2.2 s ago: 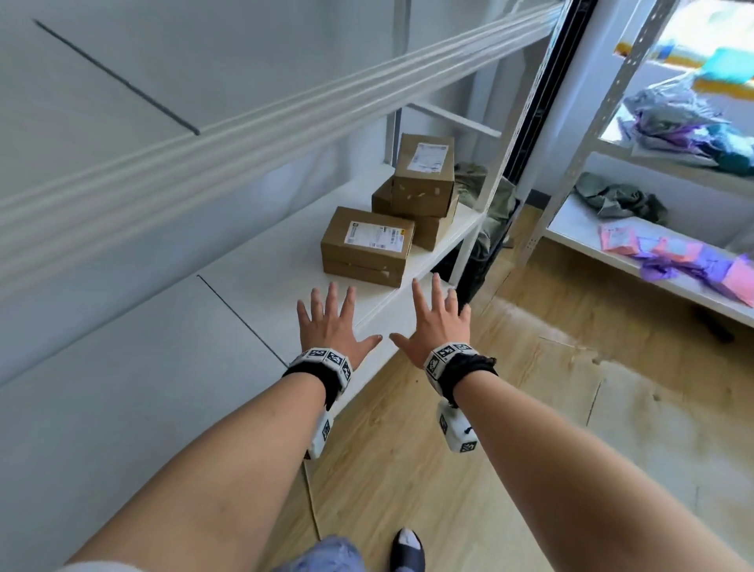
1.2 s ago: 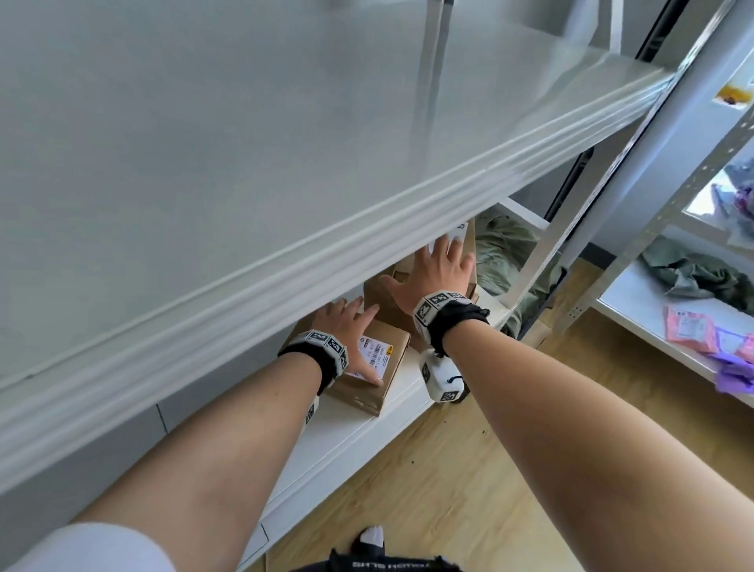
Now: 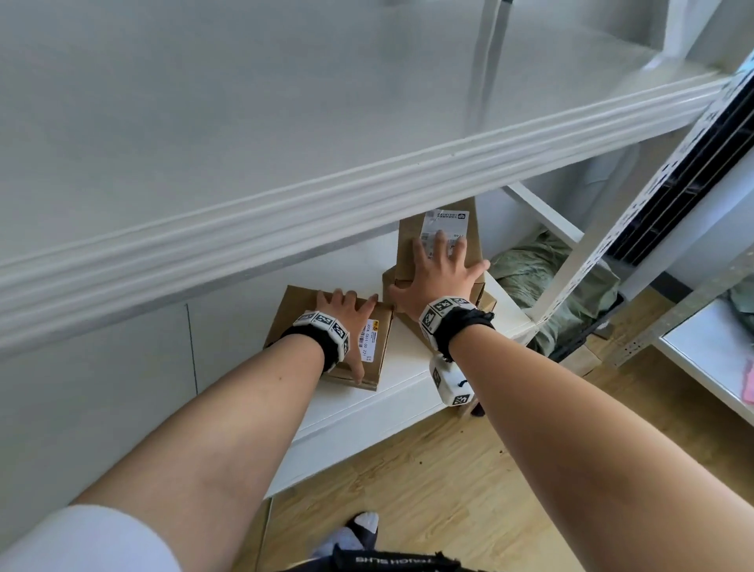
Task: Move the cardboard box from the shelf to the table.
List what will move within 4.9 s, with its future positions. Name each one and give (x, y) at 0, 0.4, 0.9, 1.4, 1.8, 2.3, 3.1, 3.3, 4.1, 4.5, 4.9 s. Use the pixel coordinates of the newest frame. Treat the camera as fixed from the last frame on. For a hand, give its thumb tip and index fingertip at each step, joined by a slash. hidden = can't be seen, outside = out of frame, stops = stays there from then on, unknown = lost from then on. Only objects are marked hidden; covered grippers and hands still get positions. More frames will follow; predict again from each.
brown cardboard box with white label: (330, 335) (286, 398) (139, 493) outside outside outside outside outside outside outside outside
brown cardboard box with white label: (439, 250) (388, 290) (253, 377) (30, 495) outside outside outside outside outside outside outside
left hand: (360, 379)/(373, 294) (337, 439)/(324, 338) (201, 530)/(156, 419) outside outside outside outside outside outside outside outside
right hand: (385, 287)/(418, 238) (335, 348)/(365, 290) (179, 467)/(220, 386) outside outside outside outside outside outside unknown

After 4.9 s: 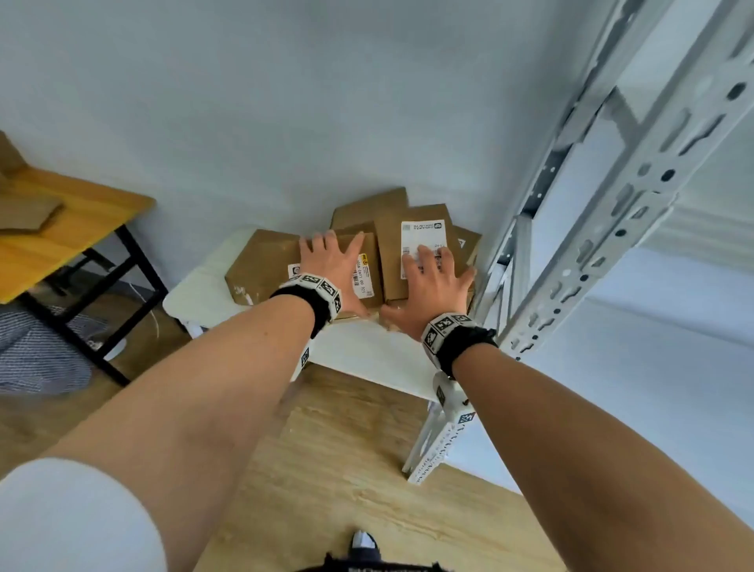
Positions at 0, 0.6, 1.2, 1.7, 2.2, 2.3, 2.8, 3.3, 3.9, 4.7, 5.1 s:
brown cardboard box with white label: (330, 271) (373, 190) (381, 197) stops
brown cardboard box with white label: (418, 254) (464, 199) (458, 218) (453, 218) (450, 225) stops
left hand: (373, 317)/(359, 230) (406, 226)/(411, 156) (410, 227)/(424, 186) (408, 232)/(425, 183) (389, 263)/(410, 209) (392, 278)/(412, 222) (441, 420)/(460, 351) (587, 513)/(621, 444) outside outside outside
right hand: (377, 308)/(407, 256) (411, 219)/(449, 190) (408, 229)/(442, 206) (403, 227)/(446, 203) (403, 254)/(432, 229) (405, 271)/(430, 241) (466, 412)/(493, 377) (639, 522)/(680, 498) outside outside outside

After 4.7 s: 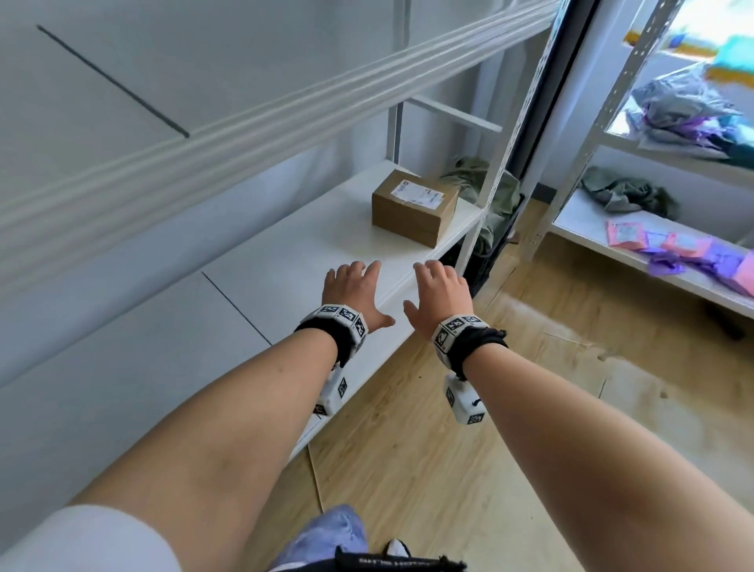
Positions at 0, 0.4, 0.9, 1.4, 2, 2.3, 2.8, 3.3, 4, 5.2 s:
brown cardboard box with white label: (415, 206) (415, 206) (408, 206) (407, 208) (340, 246) (280, 315) (169, 448) outside outside outside
left hand: (395, 317)/(375, 261) (410, 237)/(388, 196) (410, 215)/(390, 174) (413, 223)/(381, 191) (354, 268)/(299, 243) (295, 347)/(221, 329) (199, 490)/(85, 521) outside outside outside
right hand: (404, 299)/(418, 267) (425, 237)/(439, 199) (412, 214)/(429, 177) (421, 216)/(422, 184) (371, 271)/(348, 222) (320, 342)/(284, 289) (236, 463)/(162, 420) outside outside outside

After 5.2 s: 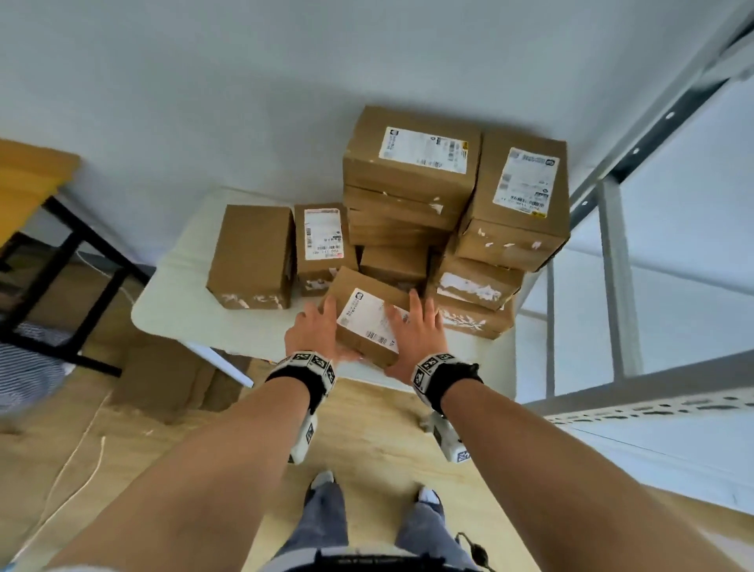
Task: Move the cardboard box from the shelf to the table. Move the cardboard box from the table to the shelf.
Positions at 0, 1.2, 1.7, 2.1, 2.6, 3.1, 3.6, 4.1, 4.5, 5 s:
brown cardboard box with white label: (516, 198) (516, 198) (515, 191) (530, 193) (569, 155) (547, 131) (463, 42) (527, 94) (499, 159) (511, 176)
left hand: (363, 360)/(329, 298) (447, 240)/(423, 211) (492, 207)/(472, 199) (490, 216)/(484, 199) (507, 198)/(516, 154) (521, 199)/(584, 21) (504, 148)/outside (552, 156)/outside (506, 163)/(464, 71) (392, 134)/(338, 112)
right hand: (387, 367)/(390, 302) (465, 258)/(479, 217) (492, 216)/(565, 196) (488, 221)/(573, 192) (524, 237)/(592, 128) (542, 235)/(551, 106) (493, 134)/outside (544, 84)/(640, 60) (530, 128)/(575, 113) (543, 136)/(582, 145)

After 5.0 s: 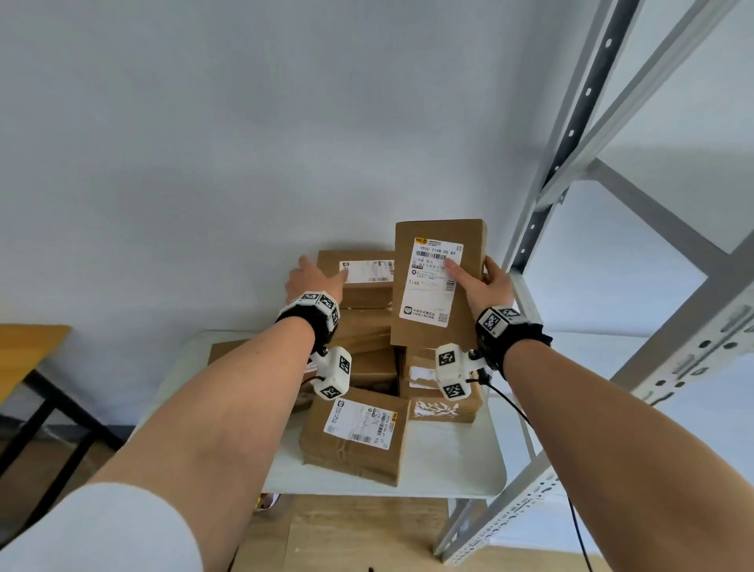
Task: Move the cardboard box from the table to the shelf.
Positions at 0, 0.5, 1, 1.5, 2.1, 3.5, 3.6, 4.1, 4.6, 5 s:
brown cardboard box with white label: (357, 278) (347, 271) (362, 283) (371, 286) (368, 423) outside outside outside outside outside
brown cardboard box with white label: (438, 283) (438, 282) (446, 303) (444, 309) (433, 376) outside outside outside outside outside
left hand: (346, 269)/(304, 260) (331, 279)/(312, 292) (359, 277)/(341, 322) (368, 295)/(347, 322) (336, 366)/(322, 397) outside outside outside outside outside
right hand: (444, 257)/(477, 256) (446, 260)/(477, 265) (459, 278)/(484, 290) (459, 288)/(484, 300) (448, 346)/(471, 351) outside outside outside outside outside

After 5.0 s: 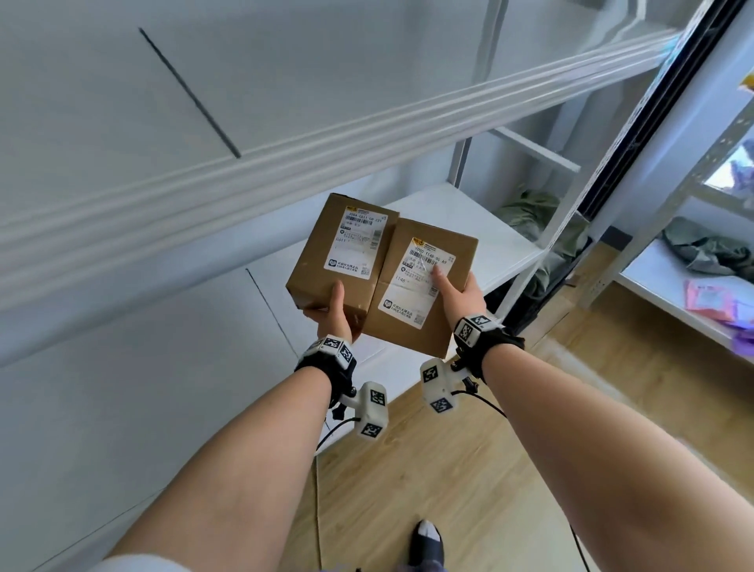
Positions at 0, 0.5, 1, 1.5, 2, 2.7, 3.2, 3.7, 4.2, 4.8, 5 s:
brown cardboard box with white label: (343, 256) (412, 217) (451, 192) (453, 201) (434, 201) (418, 229) (444, 222) (452, 223) (477, 214) (494, 222) (498, 222)
brown cardboard box with white label: (421, 287) (477, 241) (509, 211) (523, 194) (526, 187) (526, 187) (526, 187) (526, 187) (530, 189) (549, 197) (550, 199)
left hand: (339, 277)/(326, 301) (417, 225)/(391, 255) (459, 200)/(427, 232) (462, 215)/(443, 238) (436, 215)/(416, 234) (422, 261)/(417, 261) unknown
right hand: (432, 261)/(449, 267) (484, 227)/(496, 225) (545, 173)/(541, 200) (542, 180)/(542, 179) (499, 164)/(503, 145) (446, 212)/(439, 191) (478, 222)/(455, 207) (483, 193)/(485, 161) (502, 200)/(511, 174) (528, 215)/(531, 187) (533, 223)/(532, 182)

